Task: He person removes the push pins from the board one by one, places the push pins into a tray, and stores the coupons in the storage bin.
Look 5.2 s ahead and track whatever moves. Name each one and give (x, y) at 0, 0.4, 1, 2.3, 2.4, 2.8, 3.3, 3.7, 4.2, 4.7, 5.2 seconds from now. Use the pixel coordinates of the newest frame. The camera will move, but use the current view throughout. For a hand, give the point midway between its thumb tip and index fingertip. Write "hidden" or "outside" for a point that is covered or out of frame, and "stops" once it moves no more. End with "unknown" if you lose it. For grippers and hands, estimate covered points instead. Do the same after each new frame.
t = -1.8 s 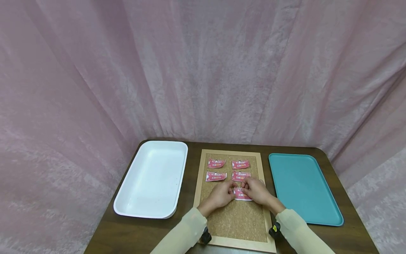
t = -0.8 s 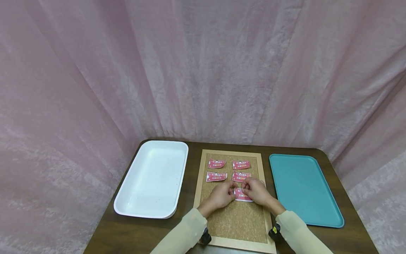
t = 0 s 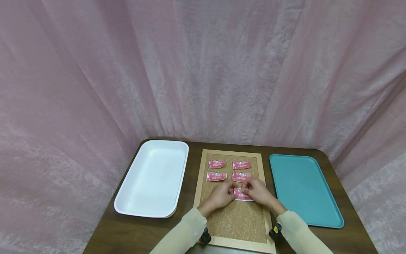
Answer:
pink coupon: (243, 195) (244, 195) (243, 194) (235, 183) (235, 183) (232, 181) (227, 179) (223, 177) (220, 175) (217, 174) (214, 173)
small metal push pin: hidden (243, 189) (245, 186) (252, 184) (253, 184) (255, 183) (259, 183) (262, 184) (267, 184) (270, 184) (273, 183)
left hand: (234, 191) (234, 191) (233, 189) (227, 179) (227, 179) (224, 177) (219, 175) (216, 173) (212, 172) (209, 171) (206, 170)
right hand: (241, 189) (242, 188) (244, 187) (250, 184) (250, 184) (253, 183) (257, 183) (261, 184) (264, 184) (268, 183) (271, 184)

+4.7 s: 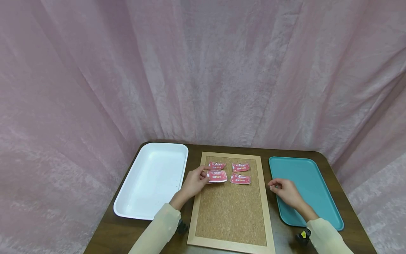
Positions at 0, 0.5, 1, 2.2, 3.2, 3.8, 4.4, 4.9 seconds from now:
pink coupon: (216, 176) (214, 175) (209, 174) (191, 172) (178, 171) (172, 172) (170, 179) (171, 185)
small metal push pin: (269, 186) (272, 185) (276, 186) (280, 187) (284, 187) (285, 189) (285, 193) (285, 195)
left hand: (209, 173) (206, 172) (201, 171) (183, 171) (170, 172) (163, 173) (161, 179) (162, 184)
right hand: (267, 185) (270, 186) (274, 186) (278, 188) (282, 189) (283, 190) (283, 193) (283, 194)

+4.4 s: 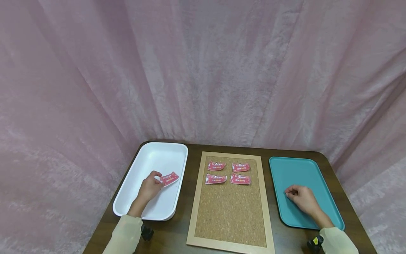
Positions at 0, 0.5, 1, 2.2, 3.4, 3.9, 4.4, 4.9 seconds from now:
pink coupon: (169, 179) (170, 185) stops
left hand: (161, 179) (162, 184) (161, 186) (167, 174) (182, 169) (185, 169) (190, 170) (193, 170)
right hand: (283, 193) (283, 195) (283, 195) (281, 187) (271, 181) (269, 180) (266, 180) (262, 180)

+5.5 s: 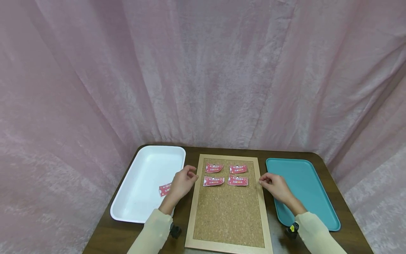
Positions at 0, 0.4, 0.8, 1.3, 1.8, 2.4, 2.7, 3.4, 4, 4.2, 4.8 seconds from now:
left hand: (195, 172) (199, 172) (201, 173) (206, 176) (210, 178) (214, 176) (216, 175) (222, 175) (226, 177) stops
right hand: (257, 181) (255, 180) (252, 178) (250, 178) (244, 178) (240, 178) (238, 179) (237, 177) stops

